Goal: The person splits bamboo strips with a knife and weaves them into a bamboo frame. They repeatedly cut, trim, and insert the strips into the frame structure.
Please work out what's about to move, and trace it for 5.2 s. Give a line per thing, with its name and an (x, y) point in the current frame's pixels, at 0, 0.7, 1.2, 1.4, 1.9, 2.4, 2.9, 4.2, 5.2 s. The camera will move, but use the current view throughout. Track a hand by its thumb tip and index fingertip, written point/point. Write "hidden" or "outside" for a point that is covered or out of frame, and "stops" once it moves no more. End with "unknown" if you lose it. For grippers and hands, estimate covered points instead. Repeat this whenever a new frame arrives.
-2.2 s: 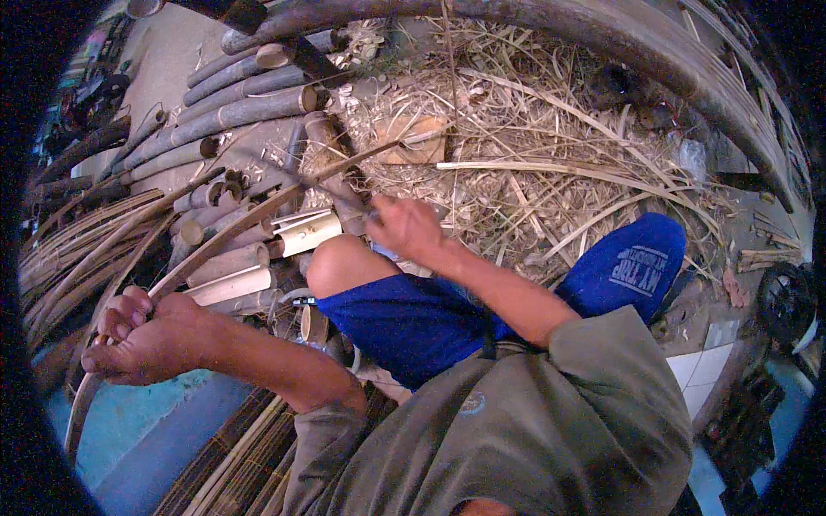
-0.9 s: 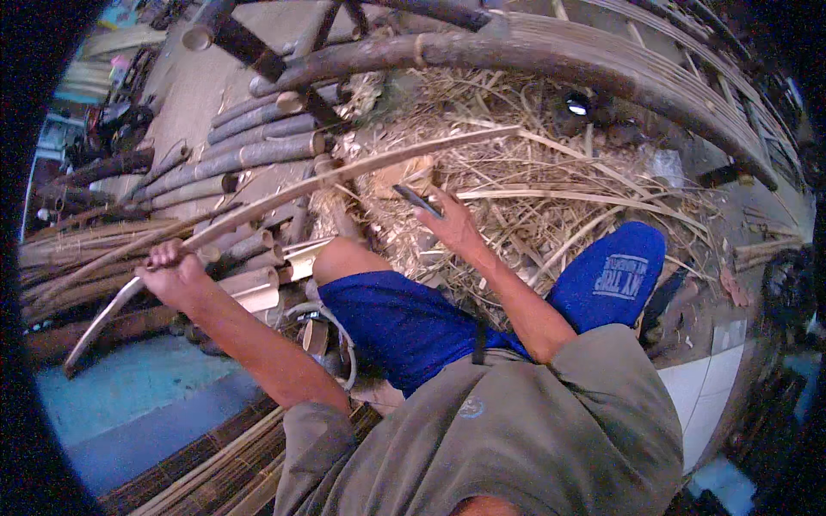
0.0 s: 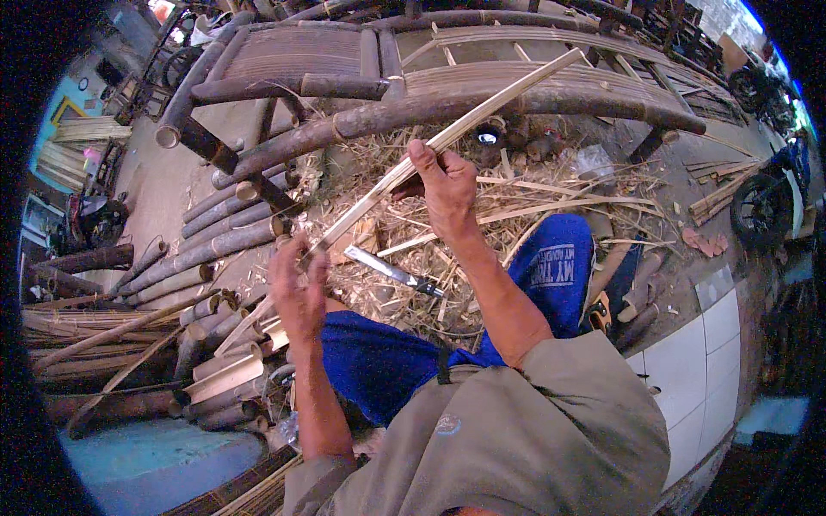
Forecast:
long bamboo strip: (377, 193) (385, 203) (387, 195) (387, 205) (382, 203) (388, 205) (380, 208) (387, 209) (393, 208)
left hand: (313, 253)/(304, 241) (352, 237)/(346, 226) (343, 250)/(336, 238) (345, 249)/(339, 240) (343, 243)/(332, 253) (347, 254)/(335, 244) (345, 247)/(337, 242) (344, 259)/(333, 244) (348, 250)/(335, 254)
right hand: (410, 152)/(408, 162) (370, 266)/(372, 265) (444, 146)/(445, 167) (415, 182)/(419, 192) (446, 175)/(445, 189) (426, 159)/(430, 184) (360, 339)/(375, 335) (429, 191)/(435, 213) (477, 147)/(466, 160)

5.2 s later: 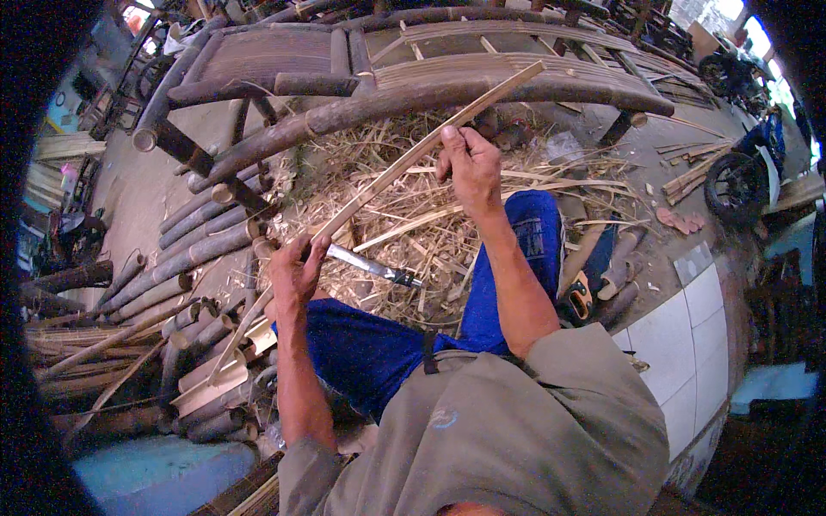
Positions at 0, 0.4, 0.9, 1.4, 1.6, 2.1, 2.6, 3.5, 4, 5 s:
long bamboo strip: (368, 193) (371, 195) (365, 203) (365, 203) (366, 203) (198, 182) (118, 233) (139, 281) (165, 299) (170, 300)
long-bladed knife: (370, 266) (370, 266) (370, 266) (370, 266) (370, 266) (370, 266) (365, 264) (281, 246) (245, 266) (260, 273)
left hand: (326, 239)/(313, 245) (325, 241)/(315, 243) (330, 242)/(318, 254) (328, 242)/(317, 251) (327, 244)/(314, 252) (204, 213)/(201, 221) (56, 210)/(71, 201) (60, 287)/(93, 286) (105, 310)/(117, 291) (77, 325)/(85, 313)
right hand: (447, 130)/(438, 143) (435, 134)/(435, 148) (435, 138)/(431, 147) (423, 152)/(420, 153) (425, 152)/(423, 155) (386, 204)/(388, 210) (396, 288)/(398, 271) (319, 285)/(324, 274) (272, 308)/(275, 293) (297, 296)/(304, 290)

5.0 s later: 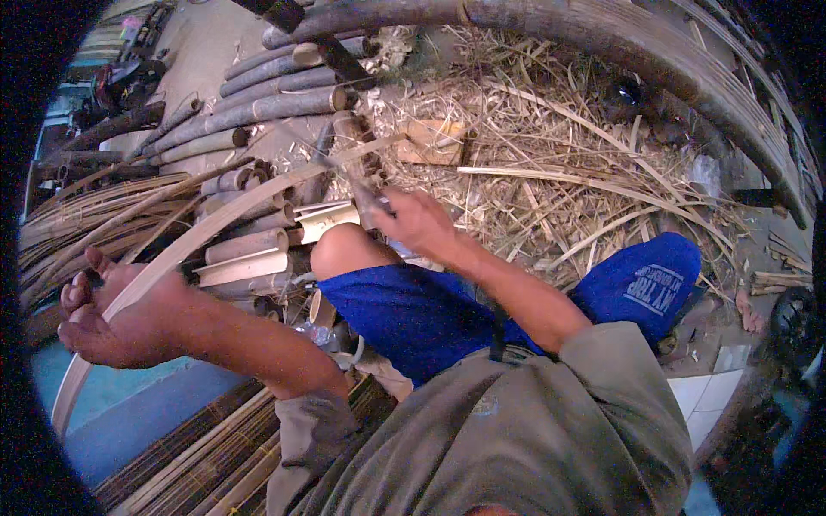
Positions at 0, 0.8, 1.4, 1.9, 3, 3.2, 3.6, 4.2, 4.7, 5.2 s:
long bamboo strip: (194, 240) (203, 211) (173, 214) (118, 287) (137, 278) (148, 249) (160, 221) (186, 207) (176, 213) (127, 244)
long-bladed knife: (338, 170) (399, 154) (422, 149) (228, 223) (342, 169) (315, 174) (339, 140) (404, 163) (440, 147) (200, 208)
left hand: (62, 331)/(70, 298) (64, 299)/(73, 285) (60, 282)/(74, 246) unknown
right hand: (378, 213)/(389, 204) (411, 179)/(421, 173) (439, 188)/(450, 185) (296, 265)/(299, 227) (356, 209)/(371, 192) (354, 210)/(368, 196) (376, 193)/(392, 179) (419, 178)/(431, 171) (459, 180)/(469, 178) (304, 263)/(312, 232)

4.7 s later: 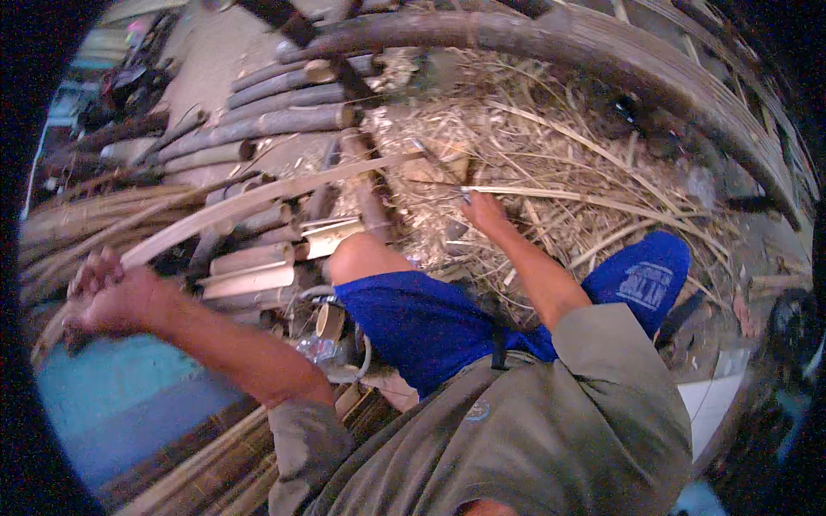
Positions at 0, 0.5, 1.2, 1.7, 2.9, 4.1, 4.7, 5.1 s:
long bamboo strip: (191, 224) (157, 250) (175, 294) (182, 279) (143, 240) (204, 237) (197, 200) (205, 200)
long-bladed knife: (444, 169) (226, 220) (253, 221) (311, 192) (408, 153) (230, 215) (413, 165) (424, 155)
right hand: (462, 201)/(472, 199) (325, 278)/(334, 249) (350, 270)/(360, 249) (377, 241)/(390, 222) (430, 198)/(441, 194) (334, 277)/(342, 246) (420, 188)/(431, 185) (440, 190)/(450, 189)

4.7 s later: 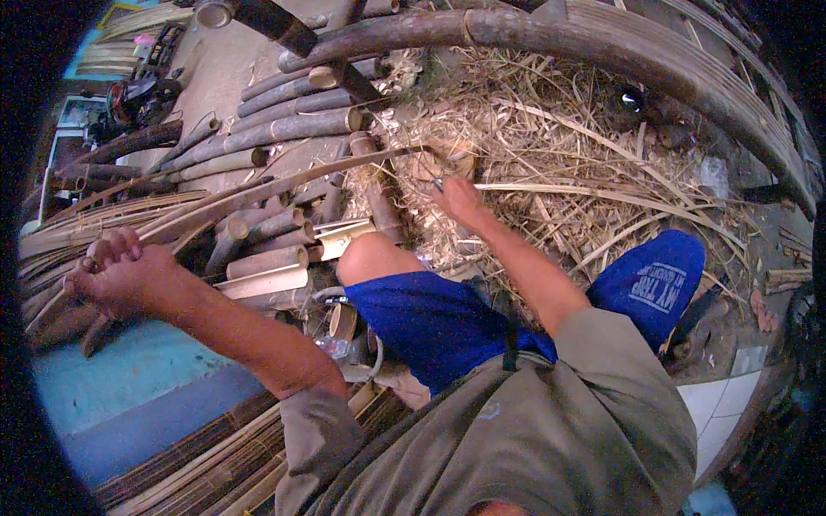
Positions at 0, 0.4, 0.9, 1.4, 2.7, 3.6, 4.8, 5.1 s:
long bamboo strip: (206, 213) (217, 211) (270, 158) (186, 100) (596, 142) (725, 93) (671, 39) (683, 36)
long-bladed knife: (419, 168) (432, 157) (448, 169) (493, 165) hidden hidden hidden hidden
left hand: (64, 274)/(92, 261) (76, 257)/(93, 253) (192, 172)/(205, 169) (183, 96)/(204, 92) (461, 162)/(426, 166) (634, 59)/(628, 39) (621, 21)/(599, 8) (634, 20)/(605, 9)
right hand: (428, 190)/(438, 186) (449, 191)/(460, 190) (465, 207)/(474, 203) (493, 185)/(503, 172) (713, 144)/(704, 141) (753, 114)/(749, 111) (709, 65)/(718, 61) (719, 63)/(735, 61)

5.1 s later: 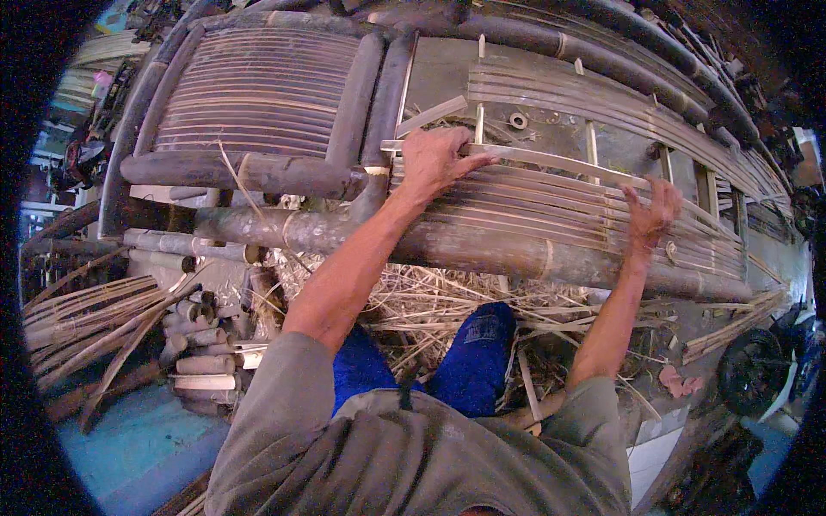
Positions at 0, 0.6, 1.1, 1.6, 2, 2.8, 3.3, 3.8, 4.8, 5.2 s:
long bamboo strip: (568, 165) (571, 167) (581, 165) (594, 176) (602, 185) stops
left hand: (493, 164)/(460, 150) (491, 169)/(463, 153) (496, 168)/(475, 125) (496, 178)/(484, 148) (492, 173)/(476, 150) (496, 179)/(490, 152) (499, 178)/(489, 154) (498, 175)/(487, 152) (551, 177)/(511, 167) (553, 177)/(522, 167)
right hand: (622, 184)/(650, 175) (627, 184)/(653, 178) (619, 176)/(637, 157) (645, 187)/(665, 177) (653, 192)/(665, 193) (656, 191)/(667, 192) (632, 186)/(643, 177) (611, 177)/(615, 193) stops

